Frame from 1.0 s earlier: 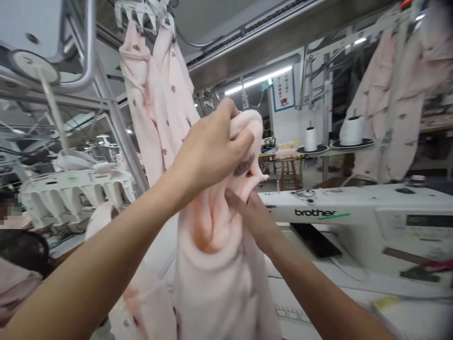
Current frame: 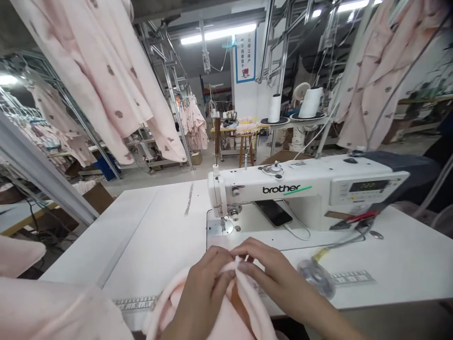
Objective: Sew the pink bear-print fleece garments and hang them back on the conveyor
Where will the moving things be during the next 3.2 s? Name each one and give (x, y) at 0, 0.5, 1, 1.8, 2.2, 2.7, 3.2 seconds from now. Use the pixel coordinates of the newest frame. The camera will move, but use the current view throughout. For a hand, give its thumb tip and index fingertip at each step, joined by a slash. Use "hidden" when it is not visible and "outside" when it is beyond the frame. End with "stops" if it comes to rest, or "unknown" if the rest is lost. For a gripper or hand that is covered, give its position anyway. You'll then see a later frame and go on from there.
pink bear-print fleece garment: (223, 312) (224, 319) (216, 321) (230, 289) (230, 287) (230, 287) (231, 280)
left hand: (230, 269)/(236, 271) (228, 287)/(229, 255) (213, 271)/(213, 246) (225, 240)/(223, 241) (219, 229)/(222, 231) (219, 226)/(222, 228) (219, 225)/(222, 227)
right hand: (244, 264)/(236, 260) (241, 274)/(246, 282) (234, 277)/(237, 280) (235, 237)/(235, 244) (233, 229)/(233, 231) (236, 226)/(235, 228) (236, 224)/(235, 227)

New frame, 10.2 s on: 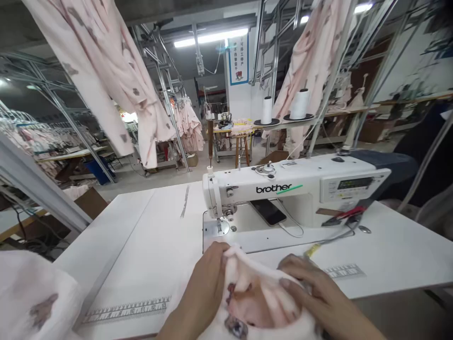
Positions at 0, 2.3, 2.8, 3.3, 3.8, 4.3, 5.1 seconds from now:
pink bear-print fleece garment: (251, 307) (223, 272) (224, 281) (223, 280) (222, 282) stops
left hand: (228, 258)/(233, 256) (217, 241)/(216, 246) (215, 227)/(218, 229) (215, 226)/(217, 227) (214, 225)/(217, 227) (214, 223)/(217, 224) (214, 221)/(217, 218)
right hand: (281, 275)/(276, 284) (218, 251)/(221, 250) (225, 227)/(227, 231) (228, 225)/(229, 231) (230, 226)/(229, 228) (228, 221)/(230, 227) (229, 218)/(229, 219)

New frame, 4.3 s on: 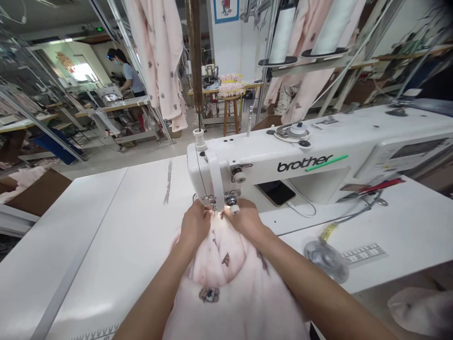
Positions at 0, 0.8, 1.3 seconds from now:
right hand: (225, 206)/(227, 213) (227, 204)/(225, 203) (230, 201)/(227, 202)

